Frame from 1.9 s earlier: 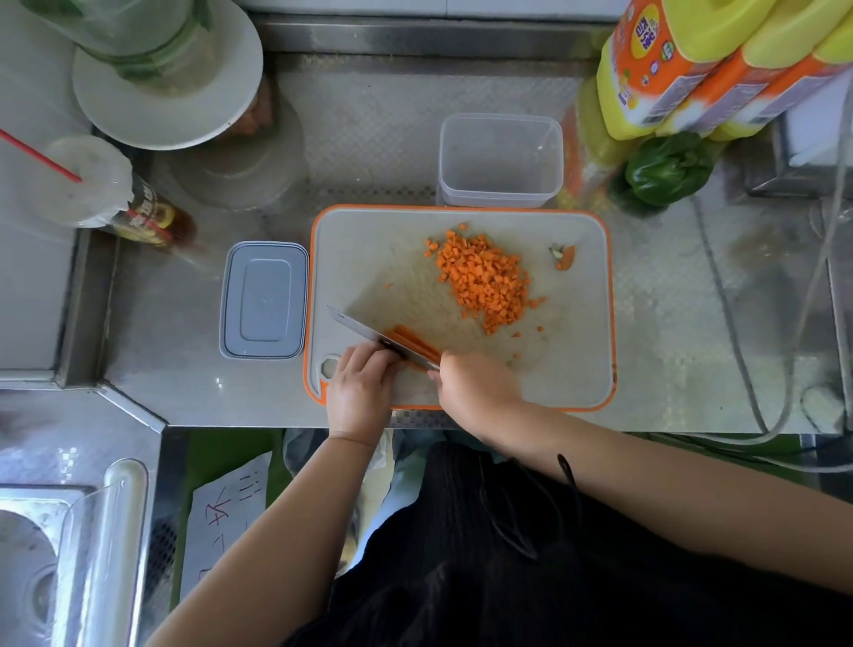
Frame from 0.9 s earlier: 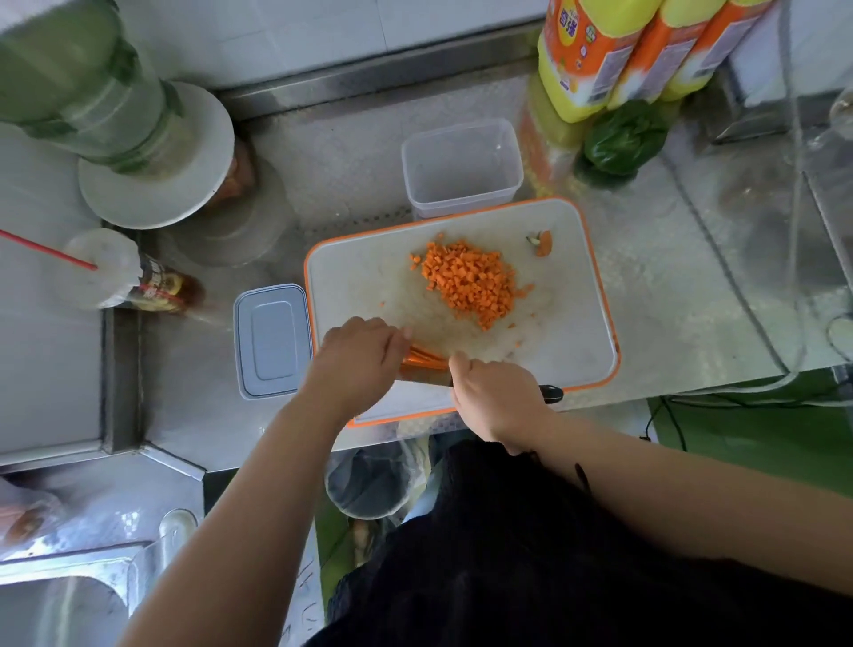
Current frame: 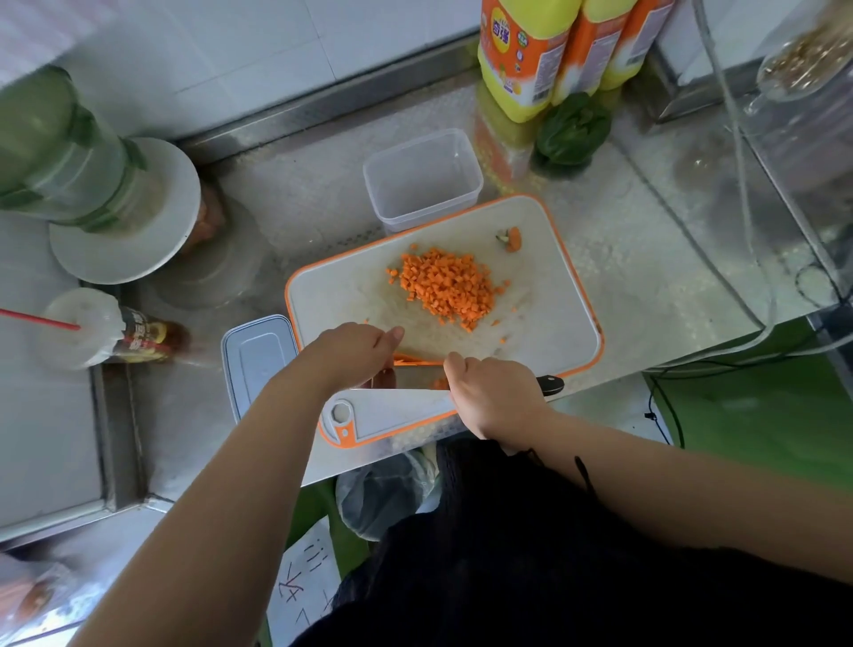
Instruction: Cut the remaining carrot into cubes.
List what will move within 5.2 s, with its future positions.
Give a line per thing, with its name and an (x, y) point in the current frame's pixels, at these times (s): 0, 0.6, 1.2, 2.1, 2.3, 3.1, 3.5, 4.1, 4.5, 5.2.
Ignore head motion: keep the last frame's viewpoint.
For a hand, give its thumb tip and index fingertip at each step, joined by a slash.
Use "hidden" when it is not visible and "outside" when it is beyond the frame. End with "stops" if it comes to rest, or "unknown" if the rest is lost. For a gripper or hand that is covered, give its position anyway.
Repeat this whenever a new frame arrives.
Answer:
steel cleaver with black handle: (403, 379) (400, 389) (456, 351) (435, 324) (433, 327) (427, 333) (418, 340) (419, 329) (418, 353) (413, 357)
left hand: (400, 324)/(385, 365) (399, 353)/(407, 350) (380, 359)/(395, 340) (412, 366)/(392, 361) (414, 375)/(387, 354) (414, 403)/(389, 367) (413, 363)/(403, 368) (413, 365)/(408, 364) (415, 365)/(411, 368) (413, 368)/(409, 372)
right hand: (484, 417)/(476, 392) (489, 419)/(483, 390) (528, 363)/(531, 360) (482, 344)/(489, 341) (479, 345)/(489, 343) (473, 353)/(482, 355) (461, 355)/(466, 352) (460, 355)/(474, 365) (471, 368)/(470, 366) (467, 373)/(468, 372)

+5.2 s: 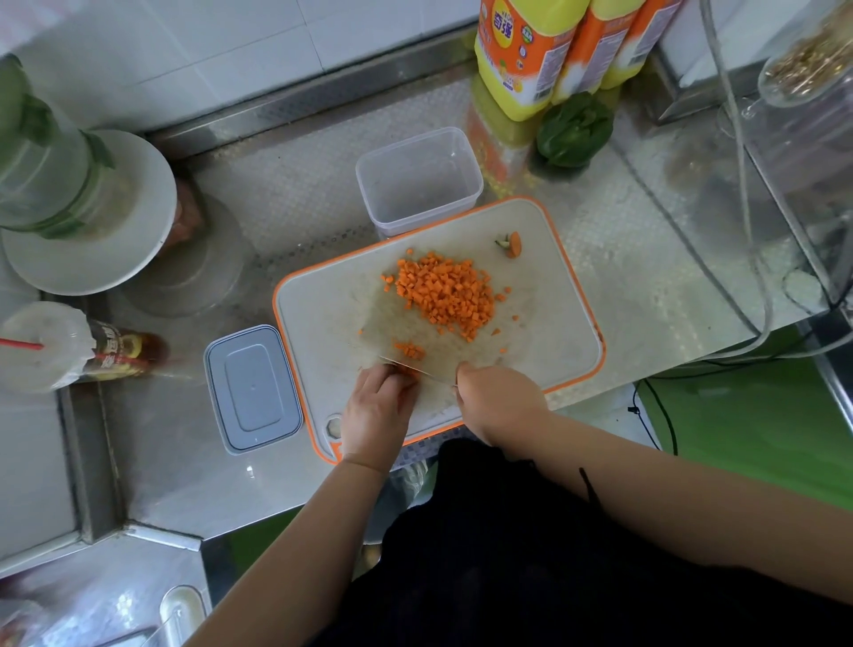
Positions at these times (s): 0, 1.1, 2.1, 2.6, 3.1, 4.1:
steel cleaver with black handle: (413, 370) (402, 354) (393, 382) (391, 364) (384, 382) (381, 367)
left hand: (413, 380)/(408, 384) (405, 387)/(403, 387) (404, 396)/(402, 397) (401, 399)/(399, 398) (401, 402)/(400, 400) (396, 404)/(397, 401)
right hand: (470, 385)/(470, 384) (450, 378)/(464, 388) (454, 403)/(456, 402) (441, 387)/(454, 399) (443, 405)/(446, 410) (430, 396)/(448, 410)

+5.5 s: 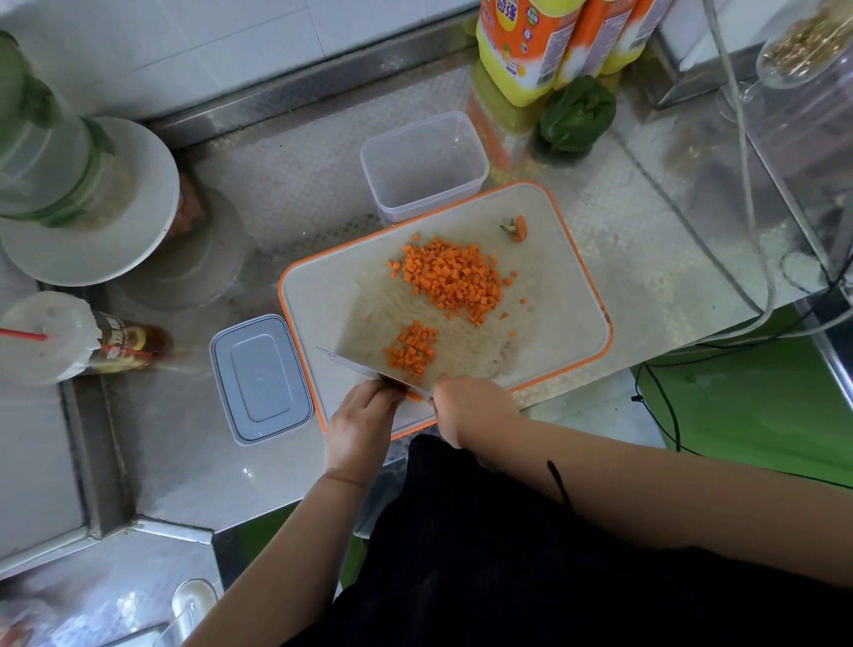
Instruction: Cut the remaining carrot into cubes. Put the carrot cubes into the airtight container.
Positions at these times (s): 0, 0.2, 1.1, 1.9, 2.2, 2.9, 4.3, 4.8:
steel cleaver with black handle: (382, 375) (376, 371) (431, 295) (459, 297) (442, 338) (428, 324) (485, 320) (500, 308)
bunch of carrot sticks: (412, 354) (412, 352) (409, 339) (425, 346) (421, 375) hidden hidden hidden
left hand: (393, 396)/(399, 390) (391, 398)/(397, 392) (410, 384)/(415, 343) (423, 354)/(418, 357) (370, 361)/(374, 351) (352, 394)/(355, 365) (378, 350)/(372, 322) (482, 306)/(457, 269)
right hand: (452, 404)/(451, 400) (438, 402)/(439, 402) (450, 344)/(472, 378) (508, 336)/(527, 336) (496, 355)/(521, 357) (475, 340)/(499, 346) (534, 302)/(554, 296) (546, 312)/(553, 281)

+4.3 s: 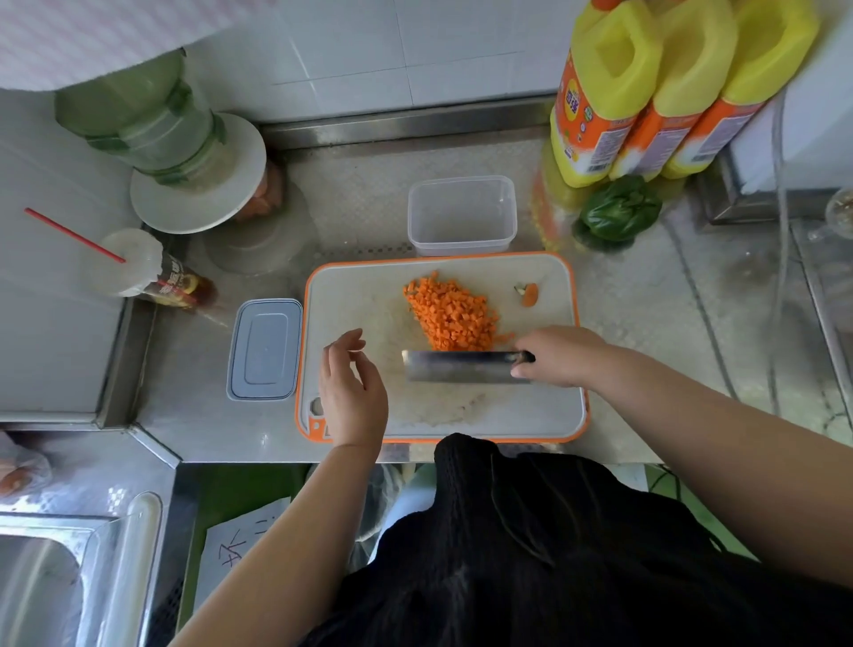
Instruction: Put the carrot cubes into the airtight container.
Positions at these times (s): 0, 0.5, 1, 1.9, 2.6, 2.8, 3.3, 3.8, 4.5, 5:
steel cleaver with black handle: (462, 365) (471, 358) (505, 349) (547, 294) (513, 294) (484, 297) (521, 296) (524, 317) (489, 314) (410, 311)
pile of diced carrot: (452, 315) (454, 309) (454, 314) (454, 314) (454, 314) (454, 314) (454, 314) (464, 320) (451, 315) (404, 310)
clear plastic container: (461, 215) (461, 215) (461, 215) (460, 216) (344, 260) (318, 323) (326, 316) stops
left hand: (353, 357)/(357, 332) (445, 349)/(439, 311) (467, 353)/(458, 314) (404, 232)/(386, 230) (328, 315)/(329, 300) (323, 377)/(312, 366) (365, 371)/(379, 390) (449, 304)/(438, 276) (420, 307)/(422, 284) (365, 328)/(356, 298)
right hand: (513, 365)/(533, 366) (514, 377)/(526, 350) (563, 374)/(567, 356) (595, 346)/(623, 332) (553, 341)/(565, 323) (522, 341)/(529, 324) (543, 330)/(550, 357) (547, 345)/(551, 371) (508, 347)/(520, 366) (439, 338)/(452, 363)

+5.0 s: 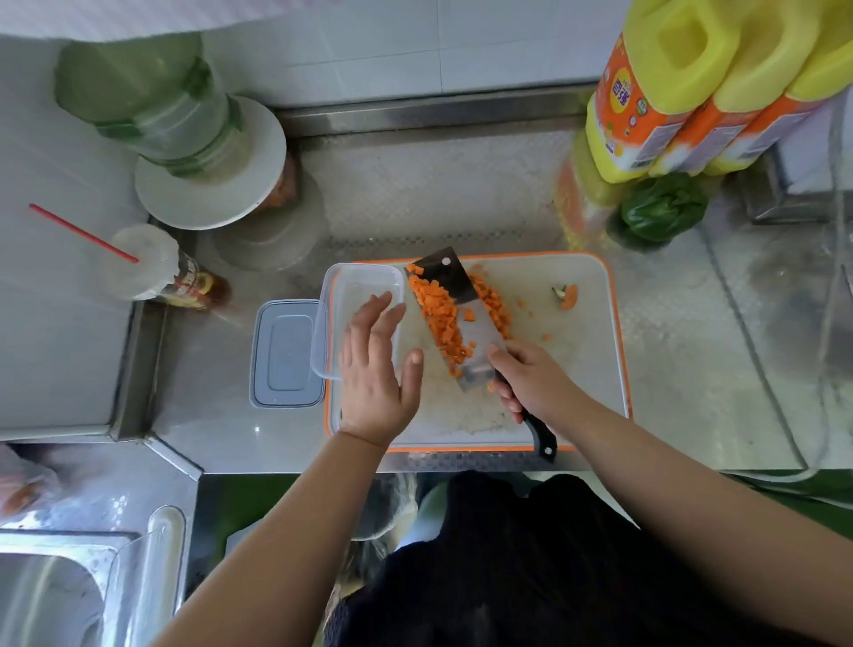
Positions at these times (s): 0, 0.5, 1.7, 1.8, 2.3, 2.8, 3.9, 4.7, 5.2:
steel cleaver with black handle: (456, 317) (400, 322) (412, 325) (421, 320) (570, 303) (534, 319) (512, 330) (414, 317) (398, 320)
pile of diced carrot: (453, 317) (472, 314) (472, 314) (472, 314) (472, 314) (508, 344) (499, 338) (388, 319) (334, 317)
left hand: (415, 339)/(401, 305) (412, 341)/(412, 314) (351, 338)/(348, 303) (354, 327)/(350, 321) (490, 286)/(481, 252) (498, 309)/(495, 293) (464, 321)/(468, 300) (455, 362)/(451, 326) (404, 317)/(404, 310)
right hand: (487, 346)/(503, 373) (422, 341)/(426, 364) (449, 337)/(471, 356) (463, 333)/(481, 359) (601, 339)/(608, 347) (561, 384)/(580, 386) (542, 358)/(538, 383) (455, 342)/(460, 366) (430, 330)/(434, 350)

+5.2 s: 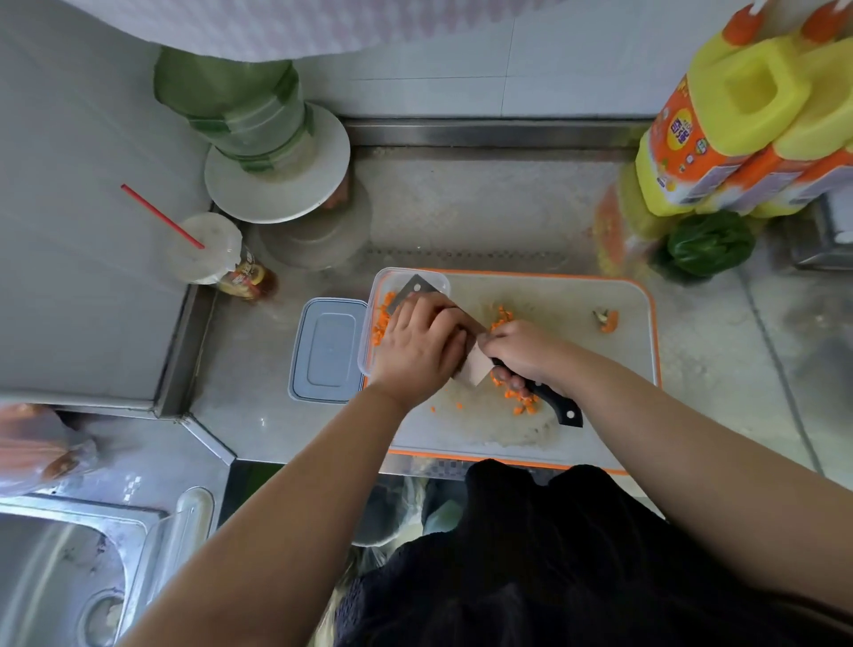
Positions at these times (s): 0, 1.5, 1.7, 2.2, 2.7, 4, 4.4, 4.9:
steel cleaver with black handle: (449, 327) (581, 324) (579, 337) (561, 340) (569, 345) (588, 326) (581, 326) (554, 354)
pile of diced carrot: (389, 317) (519, 360) (525, 366) (512, 356) (512, 356) (522, 355) (526, 367) (529, 348)
left hand: (455, 324)/(454, 318) (487, 328)/(504, 305) (524, 345)/(506, 313) (415, 394)/(379, 381) (471, 392)/(428, 383) (520, 314)/(501, 286) (513, 350)/(516, 331) (537, 336)/(514, 322)
right hand: (479, 340)/(481, 360) (613, 348)/(617, 374) (610, 362)/(612, 388) (600, 371)/(608, 398) (608, 376)/(622, 404) (619, 352)/(629, 378) (611, 351)/(616, 376) (571, 378)/(580, 405)

